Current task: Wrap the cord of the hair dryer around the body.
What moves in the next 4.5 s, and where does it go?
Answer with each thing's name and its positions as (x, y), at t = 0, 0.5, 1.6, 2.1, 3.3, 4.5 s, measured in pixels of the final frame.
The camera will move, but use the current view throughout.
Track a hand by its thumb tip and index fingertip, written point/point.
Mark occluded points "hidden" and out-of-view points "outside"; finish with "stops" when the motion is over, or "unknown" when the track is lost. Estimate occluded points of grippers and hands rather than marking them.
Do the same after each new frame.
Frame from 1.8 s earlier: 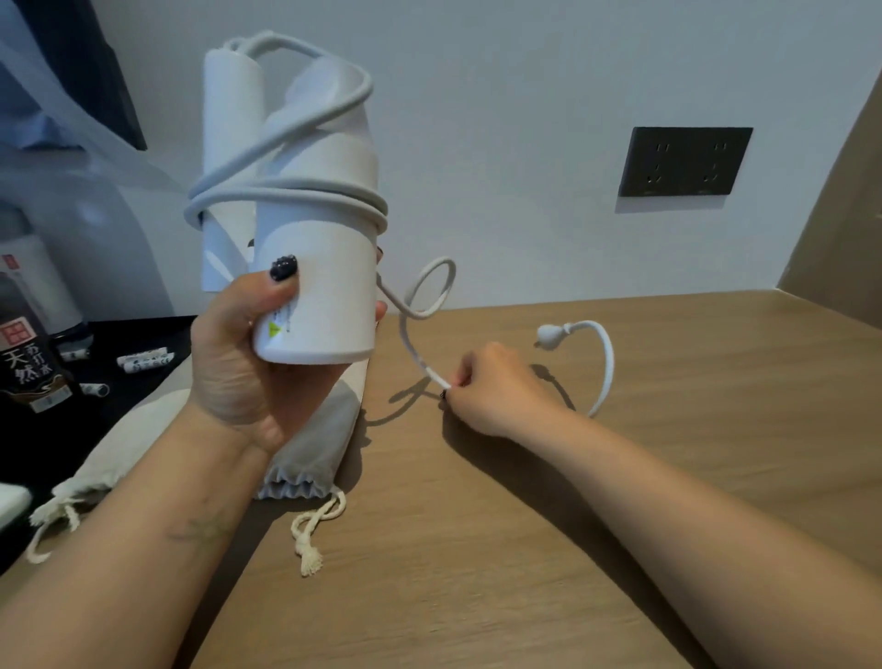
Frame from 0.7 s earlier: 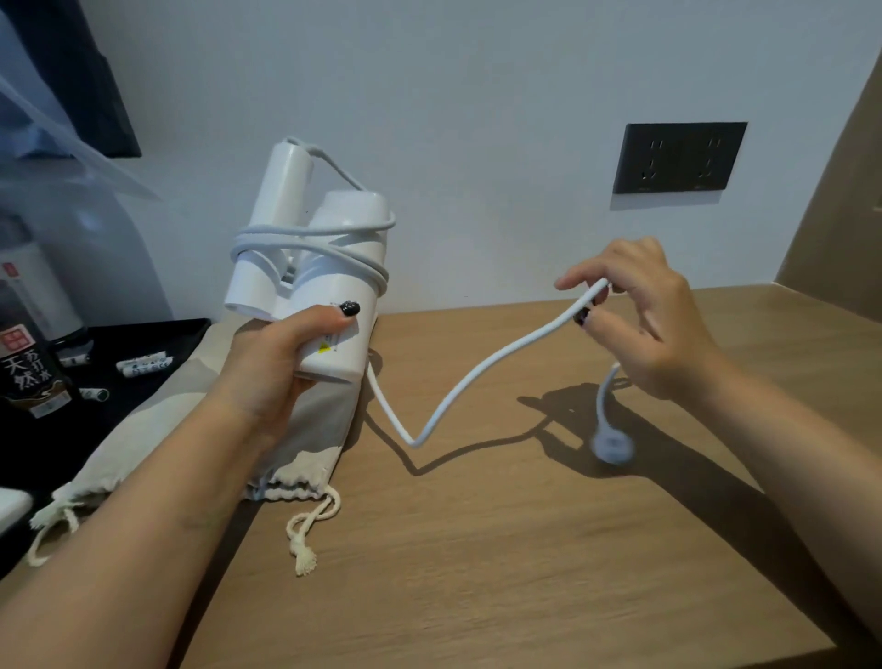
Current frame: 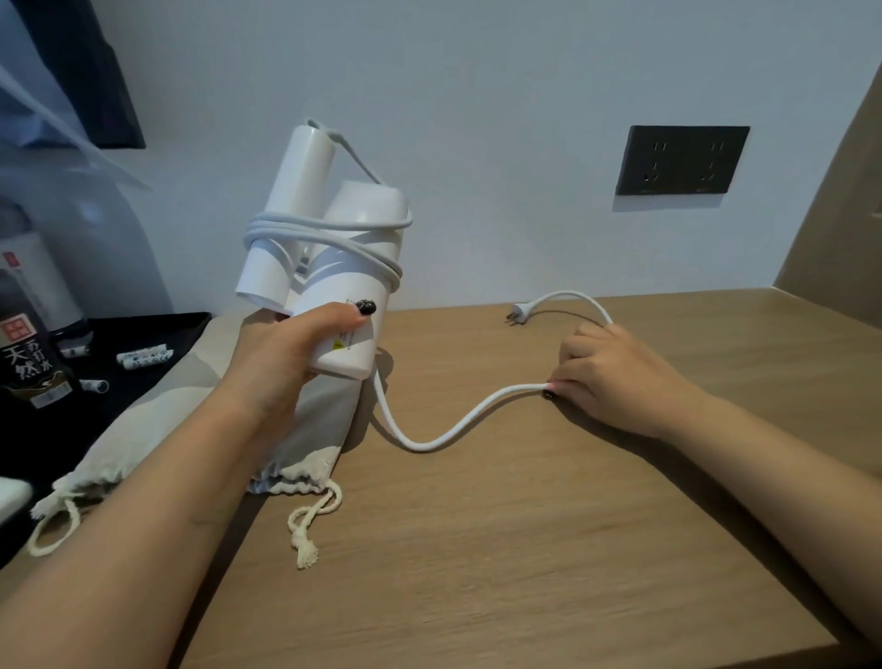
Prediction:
white corded hair dryer: (328, 252) (367, 273) (378, 308) (423, 332) (429, 315) (414, 316)
left hand: (366, 317)/(351, 300) (383, 338)/(400, 330) (373, 369)/(344, 332) (356, 385)/(373, 290) (399, 361)/(355, 267) (440, 370)/(404, 317)
right hand: (545, 383)/(556, 383) (401, 387)/(388, 402) (468, 284)/(434, 390) (442, 312)/(438, 404) (444, 324)/(438, 359) (459, 291)/(480, 369)

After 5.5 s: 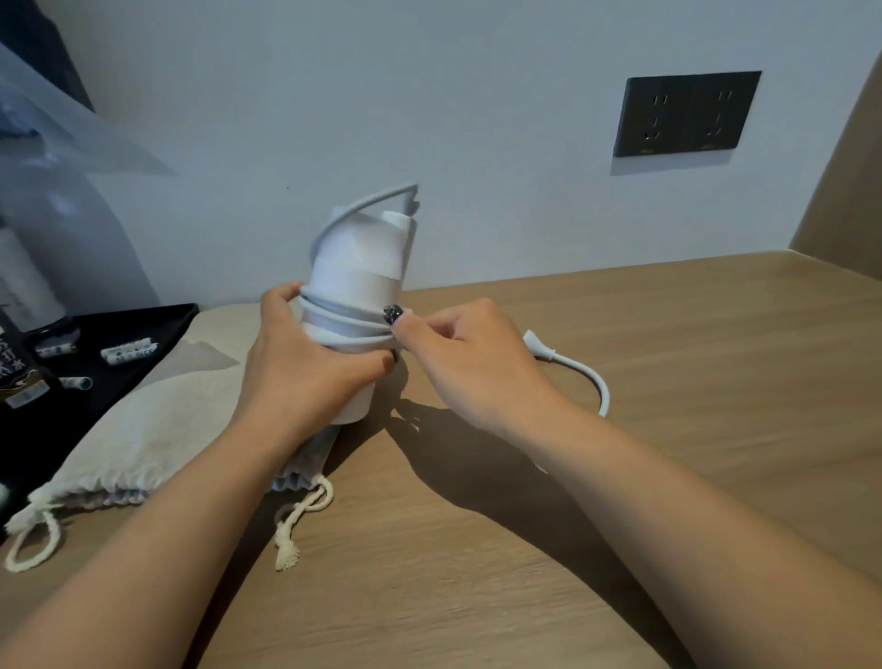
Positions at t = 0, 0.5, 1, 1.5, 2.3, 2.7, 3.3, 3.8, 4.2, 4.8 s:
white corded hair dryer: (356, 303) (379, 281) (411, 256) (422, 245) (395, 289) (320, 346) (335, 311) (298, 293) (355, 299) (384, 304)
left hand: (396, 350)/(310, 282) (419, 349)/(341, 250) (412, 350)/(333, 202) (410, 348)/(364, 195) (305, 246)/(397, 255) (251, 316)/(336, 283) (369, 337)/(298, 216) (298, 289)/(240, 274) (340, 299)/(340, 259) (380, 314)/(327, 270)
right hand: (397, 313)/(455, 371) (395, 294)/(440, 355) (389, 281)/(420, 333) (418, 253)/(420, 317) (432, 308)/(406, 321) (395, 359)/(416, 383) (440, 309)/(422, 342) (348, 373)/(356, 350) (396, 337)/(420, 304) (447, 308)/(450, 282)

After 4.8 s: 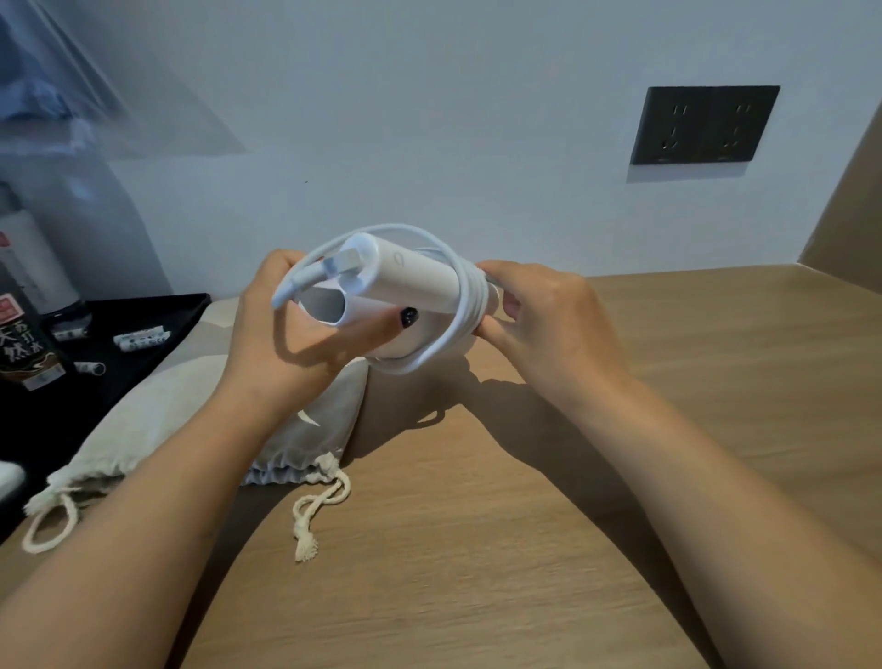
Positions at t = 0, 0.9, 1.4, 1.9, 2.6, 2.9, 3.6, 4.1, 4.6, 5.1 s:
white corded hair dryer: (407, 301) (414, 319) (407, 350) (397, 346) (417, 301) (431, 307) (431, 317) (428, 316) (431, 318) (410, 323)
left hand: (407, 310)/(351, 264) (403, 318)/(395, 306) (343, 369)/(406, 335) (383, 362)/(400, 366) (398, 341)/(412, 301) (422, 357)/(418, 297) (419, 355)/(425, 310) (414, 352)/(423, 302) (445, 360)/(418, 292) (409, 359)/(408, 317)
right hand: (467, 307)/(471, 281) (479, 301)/(465, 264) (490, 314)/(459, 283) (458, 280)/(449, 258) (511, 247)/(514, 252) (537, 211)/(524, 223) (518, 229)/(511, 240) (485, 259)/(479, 270) (479, 271)/(473, 285) (440, 264)/(443, 282)

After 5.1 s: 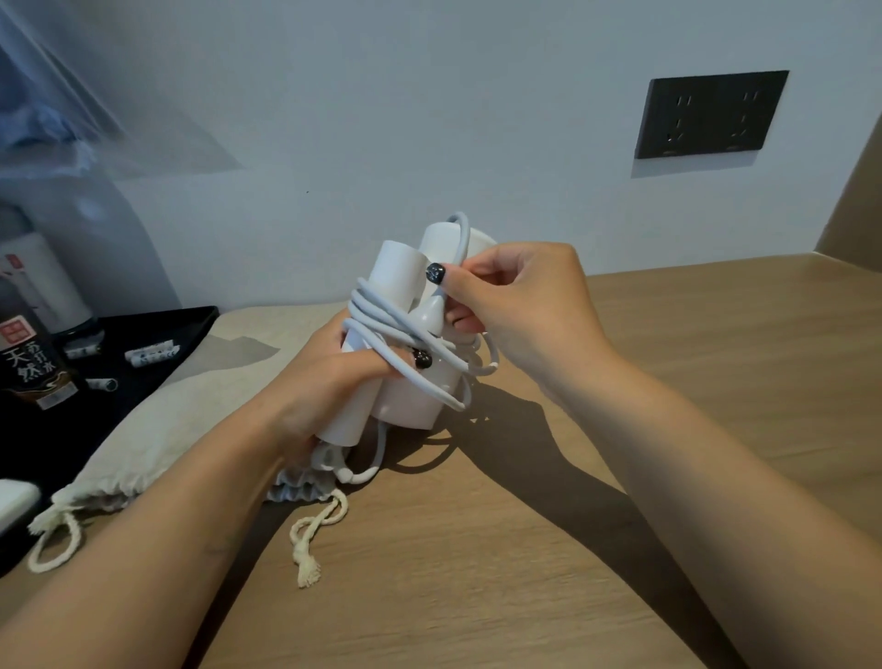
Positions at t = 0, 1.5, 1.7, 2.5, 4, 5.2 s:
white corded hair dryer: (413, 331) (409, 345) (415, 350) (416, 330) (411, 321) (356, 285)
left hand: (412, 368)/(412, 325) (393, 302)/(408, 346) (396, 311)/(417, 349) (402, 305)/(428, 325) (420, 352)/(419, 313) (359, 280)/(345, 278)
right hand: (441, 270)/(444, 289) (430, 333)/(431, 313) (447, 329)/(442, 315) (437, 310)/(419, 286) (433, 308)/(422, 288) (367, 312)/(387, 330)

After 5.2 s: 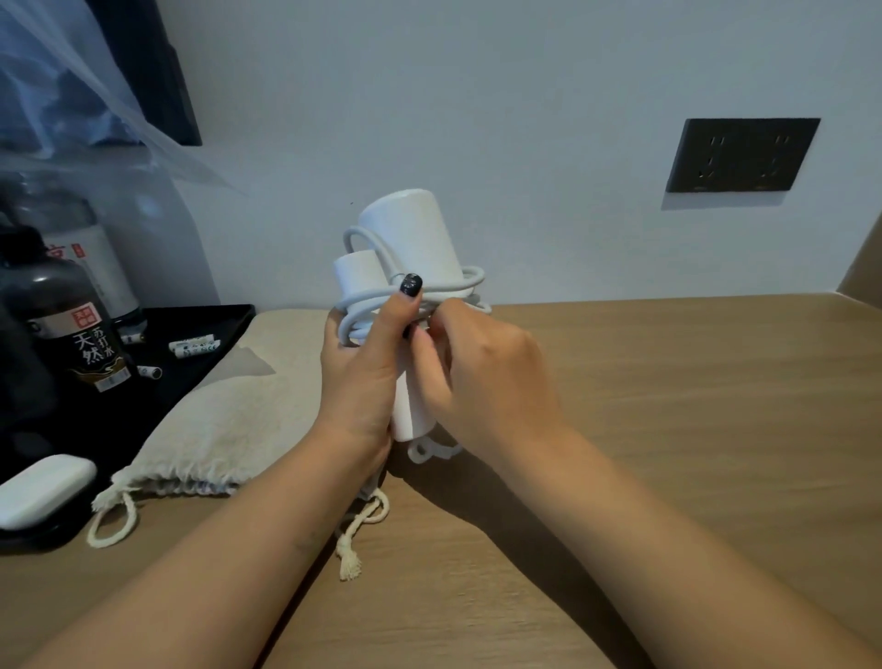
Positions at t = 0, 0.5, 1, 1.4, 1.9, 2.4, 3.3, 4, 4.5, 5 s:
white corded hair dryer: (409, 297) (392, 290) (394, 295) (400, 305) (424, 321) (470, 358) (473, 378) (454, 369) (471, 374) (469, 369)
left hand: (417, 292)/(392, 288) (416, 299)/(373, 284) (408, 297)/(371, 285) (408, 300)/(378, 296) (417, 321)/(409, 307) (454, 370)/(464, 349) (454, 352)/(470, 358) (439, 306)/(466, 360) (471, 377)/(477, 364) (459, 386)/(474, 361)
right hand: (421, 322)/(435, 340) (408, 342)/(421, 345) (409, 348)/(407, 352) (412, 363)/(411, 348) (492, 237)/(500, 221) (455, 281)/(460, 274) (450, 312)/(467, 295) (456, 368)/(447, 315) (484, 357)/(466, 319) (475, 353)/(446, 320)

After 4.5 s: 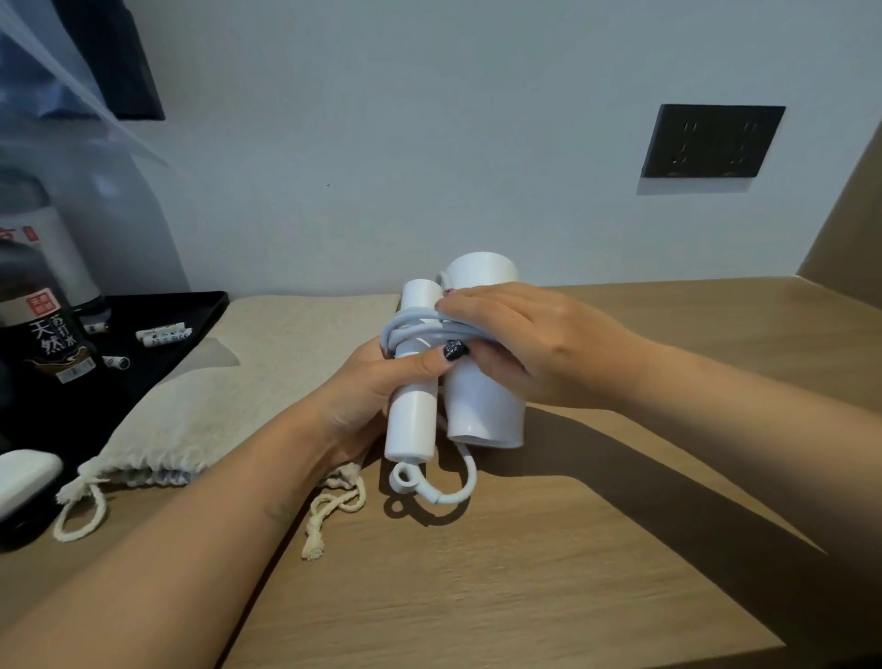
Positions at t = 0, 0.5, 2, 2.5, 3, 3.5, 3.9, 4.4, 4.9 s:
white corded hair dryer: (455, 356) (452, 351) (442, 338) (410, 315) (408, 312) (443, 341) (481, 338) (512, 353) (675, 418)
beige drawstring bag: (251, 375) (251, 375) (251, 375) (251, 375) (251, 375) (251, 375) (251, 375) (297, 380) (466, 372)
left hand: (455, 359)/(460, 347) (443, 368)/(457, 344) (441, 328)/(450, 326) (405, 281)/(410, 295) (392, 277)/(393, 293) (425, 260)/(413, 292) (346, 282)/(362, 298) (312, 459)/(330, 412) (520, 440)/(517, 357)
right hand: (467, 339)/(448, 301) (459, 335)/(429, 302) (446, 354)/(461, 313) (416, 331)/(446, 326) (435, 375)/(464, 350) (435, 329)/(436, 323) (492, 309)/(459, 321) (528, 319)/(484, 334) (722, 395)/(615, 380)

